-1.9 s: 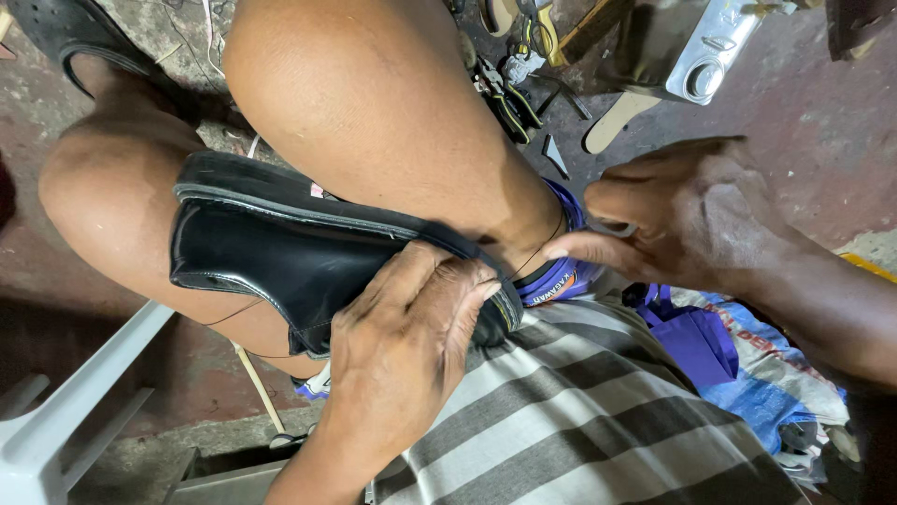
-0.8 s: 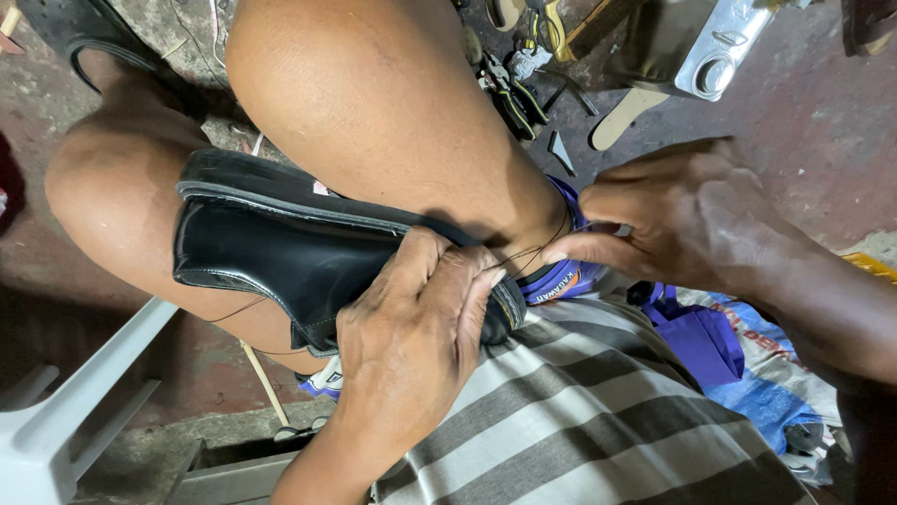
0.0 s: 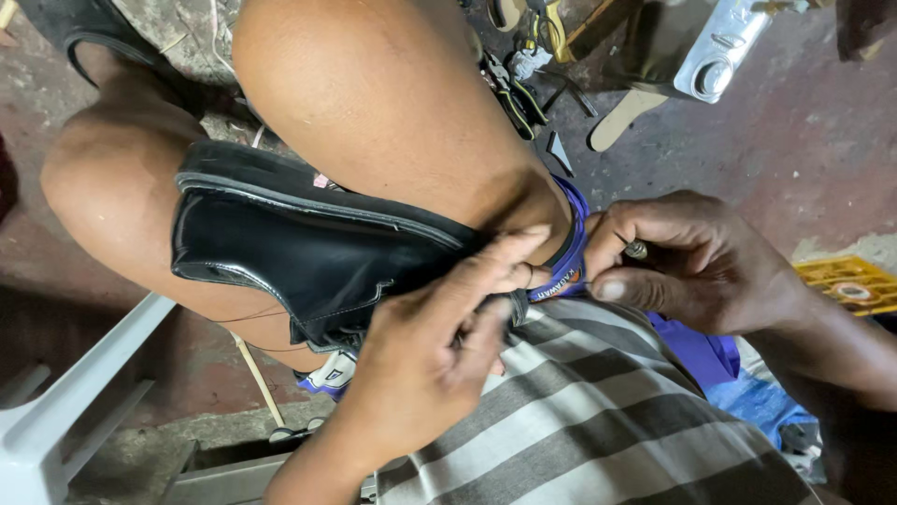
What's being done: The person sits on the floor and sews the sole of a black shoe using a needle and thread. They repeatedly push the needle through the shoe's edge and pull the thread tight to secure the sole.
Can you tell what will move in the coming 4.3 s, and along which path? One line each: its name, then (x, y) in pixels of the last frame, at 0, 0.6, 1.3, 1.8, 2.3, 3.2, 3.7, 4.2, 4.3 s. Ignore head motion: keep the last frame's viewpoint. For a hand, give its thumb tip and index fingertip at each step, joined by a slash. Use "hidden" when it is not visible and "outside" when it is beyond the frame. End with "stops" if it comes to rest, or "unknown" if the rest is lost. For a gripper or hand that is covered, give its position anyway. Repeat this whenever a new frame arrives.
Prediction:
black leather shoe: (341, 257) (360, 261) (365, 257) (363, 258) (355, 263) (360, 256) (352, 244) (357, 222) (362, 224)
stitching awl needle: (635, 250) (632, 264) (629, 279) (556, 272) (547, 269) (577, 285) (512, 269) (495, 230) (514, 215)
thin black thread: (558, 267) (540, 246) (266, 319) (287, 330) (290, 329) (294, 327) (555, 190) hidden hidden
left hand: (507, 321)/(512, 226) (555, 348)/(490, 191) (412, 357)/(370, 307) (288, 340)/(265, 387) unknown
right hand: (596, 292)/(588, 292) (810, 77)/(806, 62) (608, 276)/(572, 229) (506, 327)/(514, 242) (496, 323)/(504, 243) (552, 302)/(559, 286) (476, 279)/(506, 288) (452, 229)/(485, 237) (469, 224)/(492, 231)

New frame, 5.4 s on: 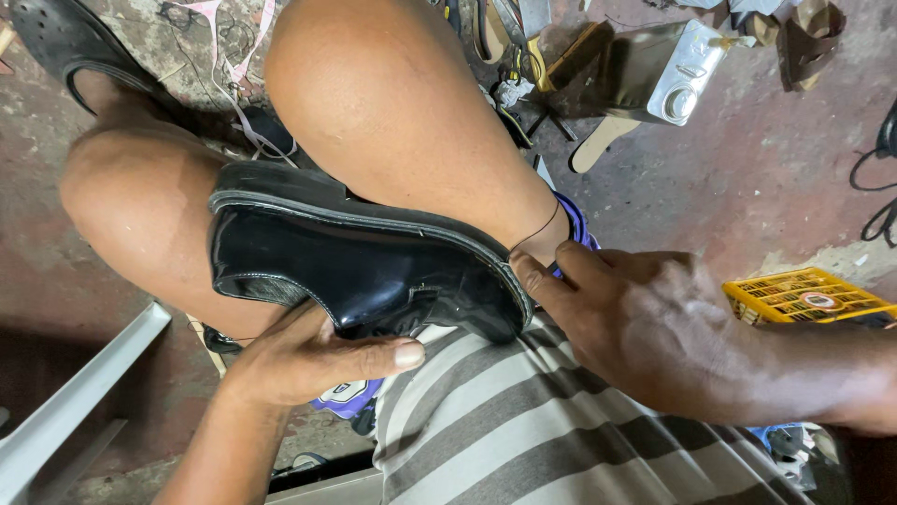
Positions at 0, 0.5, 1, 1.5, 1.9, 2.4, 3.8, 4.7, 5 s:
black leather shoe: (367, 262) (368, 261) (368, 266) (364, 277) (359, 280) (364, 273) (373, 272) (350, 265) (350, 263)
stitching awl needle: hidden hidden (511, 270) (515, 270) (508, 279) (497, 284) (523, 280) (492, 267) (489, 262)
thin black thread: (540, 229) (540, 229) (540, 229) (540, 229) (540, 229) (540, 229) (320, 315) (236, 324) (238, 318)
left hand: (411, 356)/(420, 287) (399, 360)/(410, 288) (383, 374)/(387, 286) (392, 373)/(392, 301) (421, 374)/(415, 325) (433, 348)/(431, 302) (306, 315)/(317, 327) (388, 297)/(385, 269) (396, 296)/(396, 270)
right hand: (585, 306)/(522, 261) (579, 276)/(532, 253) (565, 273)/(522, 264) (564, 272)/(525, 267) (575, 285)/(522, 274) (524, 266)/(514, 266) (535, 286)/(532, 271) (514, 276)/(515, 263) (509, 273)/(507, 258)

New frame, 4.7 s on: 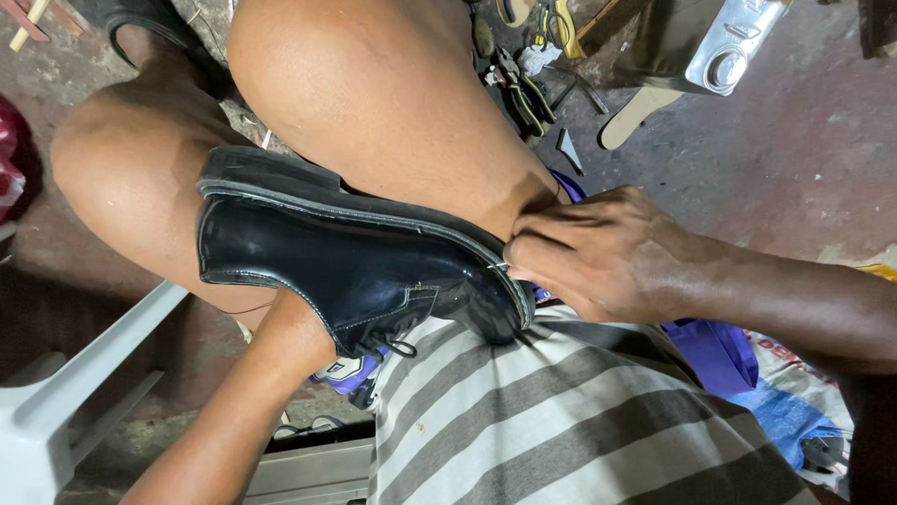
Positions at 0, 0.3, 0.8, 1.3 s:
stitching awl needle: (505, 265) (501, 260) (504, 257) (560, 249)
thin black thread: (249, 310) (251, 302) (253, 303) (265, 299)
right hand: (527, 276)/(529, 262) (522, 273)/(520, 257) (551, 265)/(540, 245) (552, 278)/(609, 236)

